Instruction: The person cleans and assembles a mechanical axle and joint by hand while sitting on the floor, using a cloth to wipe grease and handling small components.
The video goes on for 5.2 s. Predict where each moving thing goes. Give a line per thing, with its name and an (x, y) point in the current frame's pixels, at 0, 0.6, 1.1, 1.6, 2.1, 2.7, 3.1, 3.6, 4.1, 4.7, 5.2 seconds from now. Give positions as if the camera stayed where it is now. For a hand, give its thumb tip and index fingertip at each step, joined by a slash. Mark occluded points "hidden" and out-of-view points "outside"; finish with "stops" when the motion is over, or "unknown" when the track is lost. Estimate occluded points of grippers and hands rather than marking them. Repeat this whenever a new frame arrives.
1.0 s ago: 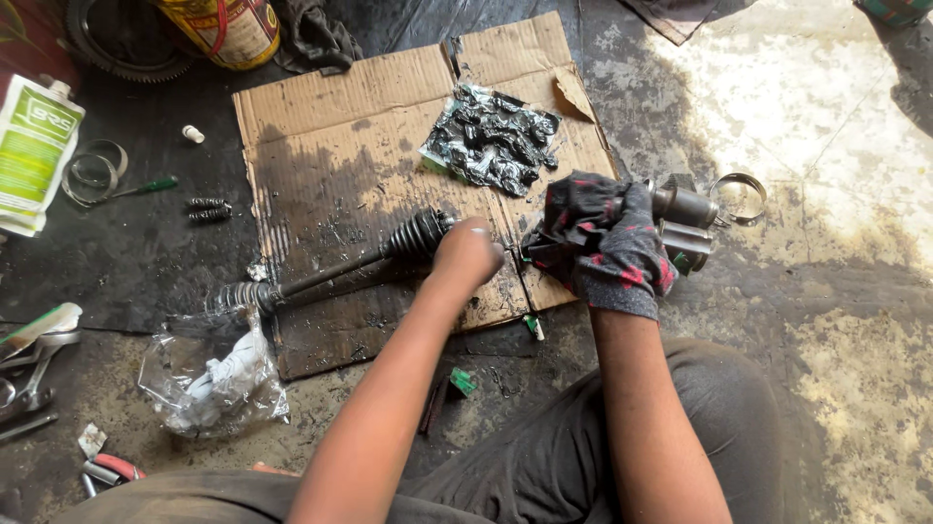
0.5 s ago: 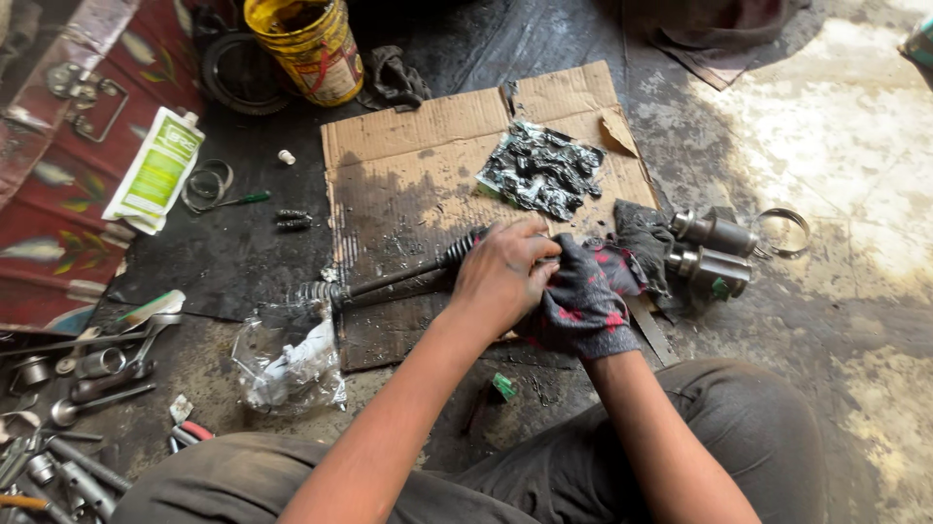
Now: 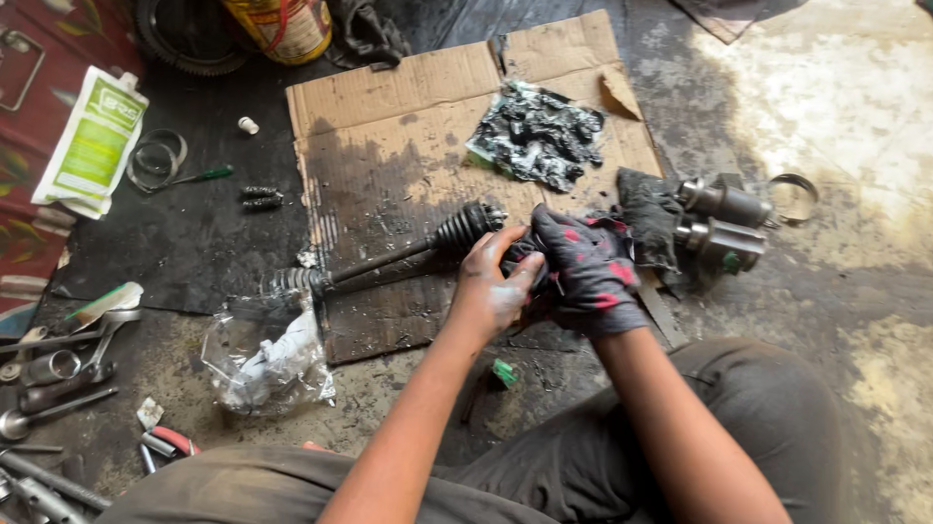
grey cloth with pink spots: (588, 271) (552, 261) (577, 274) (587, 270) (582, 272) (576, 272) (569, 281) (557, 262) (557, 265) (555, 286) (574, 281)
left hand: (534, 260)/(520, 236) (465, 211)/(466, 206) (549, 267)/(552, 263) (542, 260)/(539, 227) (534, 269)/(538, 243) (521, 260)/(518, 232) (496, 242)/(500, 239) (483, 236)/(495, 208) (478, 230)/(501, 205) (483, 242)/(491, 215) (507, 228)/(499, 232)
right hand: (551, 220)/(539, 231) (530, 258)/(525, 228) (559, 230)/(536, 217) (533, 254)/(536, 208) (556, 225)/(538, 204) (558, 216)/(531, 210) (524, 243)/(512, 213) (508, 260)/(501, 227) (512, 266)/(506, 234) (521, 276)/(503, 241) (518, 260)/(507, 236)

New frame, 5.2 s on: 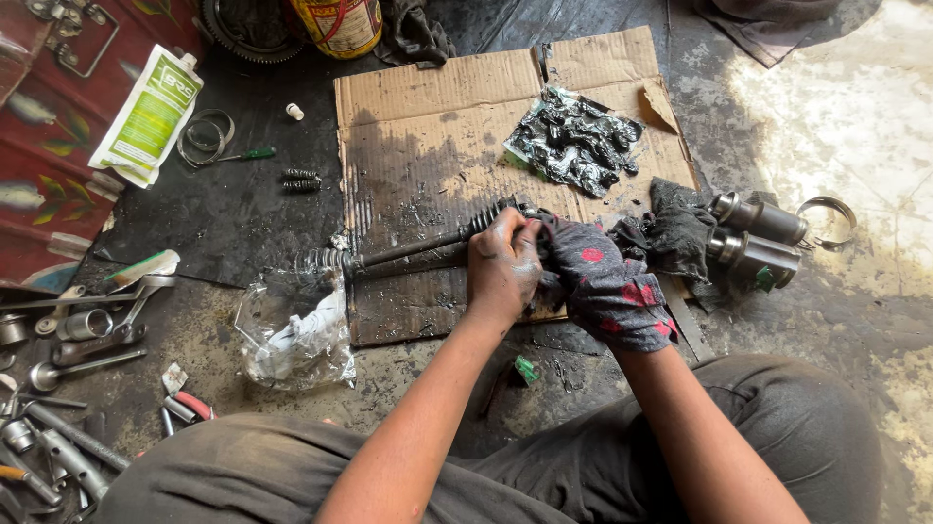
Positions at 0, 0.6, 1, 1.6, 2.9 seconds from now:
left hand: (539, 227)/(531, 231) (549, 235)/(550, 223) (485, 200)/(531, 214) (548, 243)/(550, 227) (550, 231)/(546, 236)
right hand: (549, 259)/(539, 235) (556, 260)/(552, 241) (569, 229)/(550, 232) (575, 214)/(547, 214) (568, 227)/(561, 243)

